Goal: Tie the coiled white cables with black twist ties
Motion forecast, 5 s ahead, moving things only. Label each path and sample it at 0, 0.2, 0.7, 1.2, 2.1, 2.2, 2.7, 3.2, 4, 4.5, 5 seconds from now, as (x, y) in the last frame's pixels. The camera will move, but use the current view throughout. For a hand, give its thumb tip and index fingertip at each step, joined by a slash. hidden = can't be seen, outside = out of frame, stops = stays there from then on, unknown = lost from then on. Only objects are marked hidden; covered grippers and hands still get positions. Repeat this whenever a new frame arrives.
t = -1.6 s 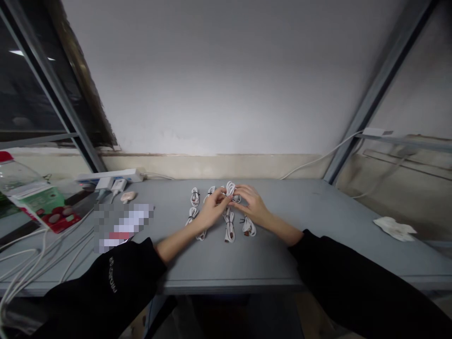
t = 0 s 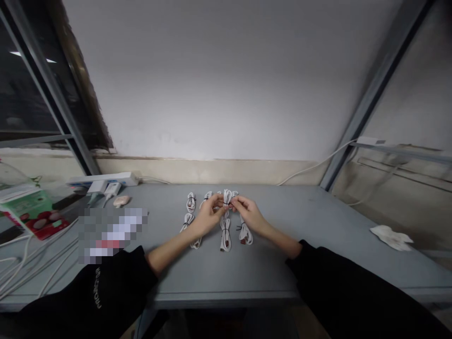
coiled white cable: (227, 201) (227, 200) (225, 199) (227, 198) (230, 200) (229, 201) (230, 198) (229, 198) (210, 200) (179, 188) hidden
black twist tie: (227, 204) (227, 203) (226, 201) (227, 203) (227, 203) (227, 203) (227, 202) (230, 197) (250, 185) (260, 188) (258, 198)
left hand: (231, 206)/(228, 202) (231, 205)/(229, 201) (229, 203)/(228, 198) (231, 204)/(230, 200) (225, 201)/(230, 202) (226, 201)/(229, 203) (224, 199)/(229, 197) (223, 200)/(226, 195) (214, 195)/(216, 196) (186, 183)/(185, 189) (181, 201)/(178, 196)
right hand: (231, 198)/(232, 208) (230, 197)/(232, 207) (231, 204)/(229, 202) (232, 206)/(226, 205) (229, 203)/(229, 206) (228, 204)/(229, 206) (230, 203)/(230, 207) (233, 199)/(233, 204) (256, 184)/(255, 187) (264, 192)/(261, 193) (264, 200)/(261, 201)

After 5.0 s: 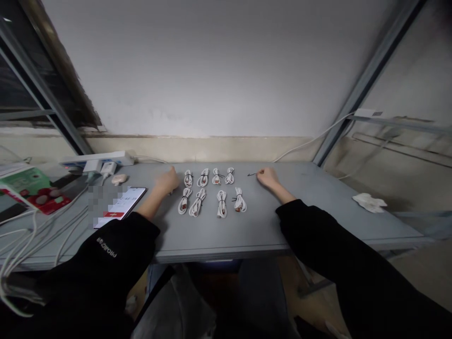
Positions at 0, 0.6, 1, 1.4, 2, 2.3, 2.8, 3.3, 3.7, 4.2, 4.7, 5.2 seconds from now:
coiled white cable: (188, 178) (188, 178) (188, 178) (188, 178) (190, 176) (194, 166) (224, 167) (225, 172) (225, 172) (223, 172) (219, 172) (219, 172)
black twist tie: (188, 176) (188, 176) (188, 176) (189, 173) (192, 168) (193, 166) (220, 169) (223, 174) (223, 172) (221, 172) (219, 175) (221, 176)
left hand: (178, 178)/(175, 174) (176, 182)/(177, 178) (175, 181)/(175, 176) (189, 170)/(181, 166) (193, 177)/(187, 175) (193, 169)/(190, 165) (219, 175)/(221, 168) (219, 180)/(226, 174) (219, 183)/(226, 171) (216, 178)/(222, 171) (215, 179)/(217, 177) (217, 179)/(218, 176)
right hand: (259, 176)/(255, 177) (258, 175)/(256, 176) (258, 174)/(257, 174) (258, 174)/(257, 174) (253, 173)/(252, 173) (251, 171)/(250, 171) (223, 177)/(223, 172) (220, 183)/(221, 178) (225, 178)/(224, 178) stops

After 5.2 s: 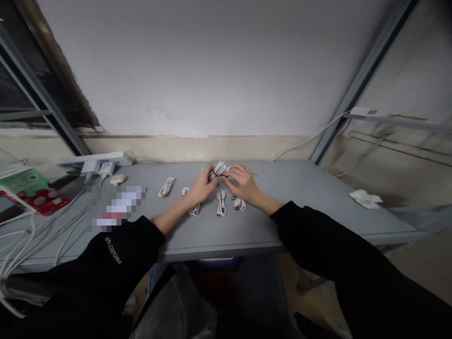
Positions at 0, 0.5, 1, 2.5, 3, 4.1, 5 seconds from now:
coiled white cable: (218, 170) (221, 172) (220, 173) (190, 173) (191, 172) (189, 178) hidden
black twist tie: (220, 175) (219, 175) (220, 174) (245, 170) (243, 173) stops
left hand: (216, 178)/(217, 175) (218, 179)/(219, 176) (220, 179)/(220, 176) (197, 169)/(194, 169) (195, 176)/(191, 165) (189, 178)/(187, 170) (208, 182)/(206, 176)
right hand: (223, 177)/(221, 178) (225, 176)/(226, 181) (225, 177)/(227, 182) (247, 169)/(249, 174) (244, 174)/(244, 176) stops

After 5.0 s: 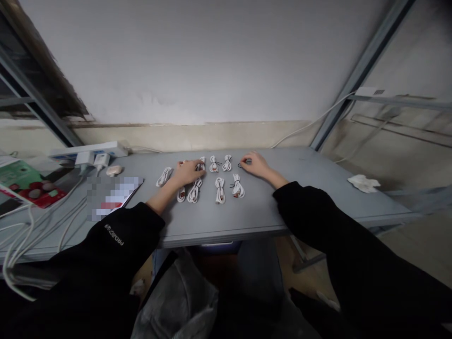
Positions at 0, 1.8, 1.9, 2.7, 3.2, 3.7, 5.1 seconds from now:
coiled white cable: (201, 166) (202, 145) (204, 144) (218, 157) (216, 160) (216, 162) (201, 166)
black twist tie: hidden (202, 141) (203, 140) (215, 157) (214, 162) (211, 163) (248, 157)
left hand: (206, 171)/(204, 165) (198, 150)/(200, 147) (200, 150)/(202, 147) (215, 168)/(219, 162) (219, 170)/(222, 162) (214, 168)/(217, 165) (202, 169)/(200, 158)
right hand: (241, 163)/(241, 166) (238, 208)/(227, 206) (223, 182)/(217, 187) (218, 159)/(219, 158) (215, 163)/(217, 164) (215, 167)/(215, 168) (250, 158)/(248, 160)

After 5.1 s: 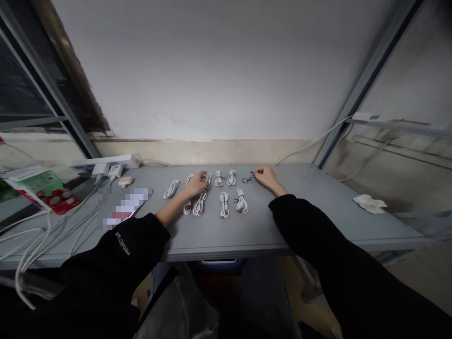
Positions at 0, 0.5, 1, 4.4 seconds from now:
left hand: (208, 183)/(206, 172) (208, 184)/(206, 187) unknown
right hand: (254, 173)/(252, 175) (250, 174)/(247, 168) (225, 182)/(220, 176) (221, 244)/(220, 244)

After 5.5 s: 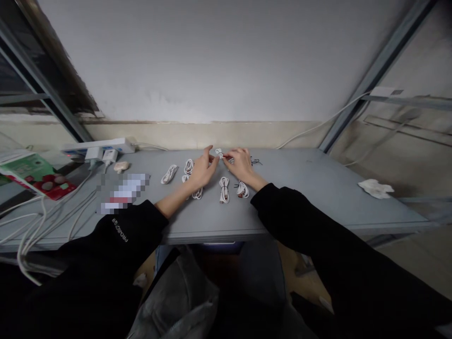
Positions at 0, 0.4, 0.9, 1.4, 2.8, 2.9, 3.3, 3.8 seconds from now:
coiled white cable: (218, 154) (209, 152) (217, 153) (218, 152) (221, 156) (220, 155) (218, 155) (216, 161)
left hand: (218, 156)/(215, 147) (212, 149)/(206, 149) (220, 156)/(219, 155) (219, 155)/(220, 156) (220, 160)/(222, 161) (219, 159)/(222, 161) (220, 156)/(218, 162) (219, 156)/(218, 166)
right hand: (222, 157)/(220, 158) (216, 163)/(212, 164) (220, 157)/(220, 158) (221, 156)/(219, 159) (221, 161)/(221, 167) stops

